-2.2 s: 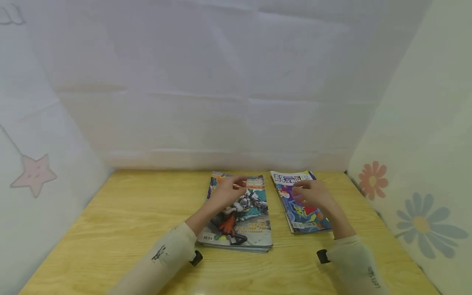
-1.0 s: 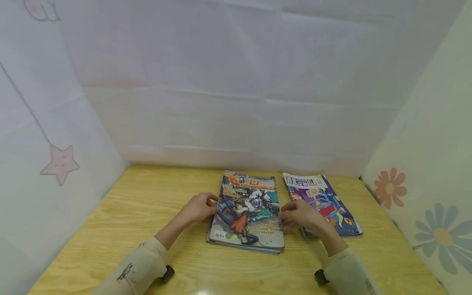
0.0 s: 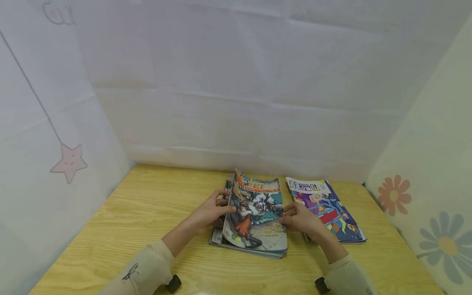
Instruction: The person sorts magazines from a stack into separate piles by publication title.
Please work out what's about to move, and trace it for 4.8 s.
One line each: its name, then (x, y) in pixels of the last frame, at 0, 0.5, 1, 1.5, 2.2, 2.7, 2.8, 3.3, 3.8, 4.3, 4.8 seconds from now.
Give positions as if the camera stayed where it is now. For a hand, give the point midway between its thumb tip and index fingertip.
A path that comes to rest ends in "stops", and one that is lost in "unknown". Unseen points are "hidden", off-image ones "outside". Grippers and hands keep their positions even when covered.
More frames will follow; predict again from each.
comic magazine with orange title: (256, 211) (257, 200) (248, 188) (220, 191) (189, 197) (184, 199) stops
left hand: (226, 199) (225, 194) (211, 187) (185, 184) (159, 190) (153, 193) (153, 193) (152, 195) (160, 184) (191, 192) (215, 195)
right hand: (276, 215) (277, 210) (274, 194) (247, 196) (215, 202) (208, 202) (208, 202) (210, 196) (220, 193) (250, 196) (269, 200)

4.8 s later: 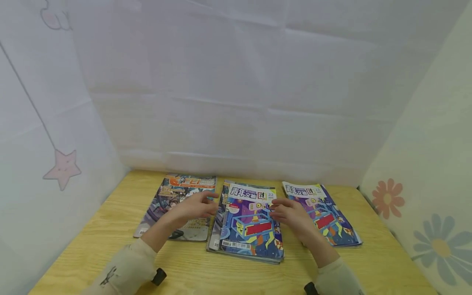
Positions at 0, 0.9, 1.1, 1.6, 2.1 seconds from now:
purple illustrated magazine: (251, 220) (252, 221) (254, 220) (258, 221) (276, 203)
left hand: (212, 200) (222, 204) (224, 204) (229, 210) (241, 198)
right hand: (267, 205) (274, 217) (274, 220) (276, 219) (294, 198)

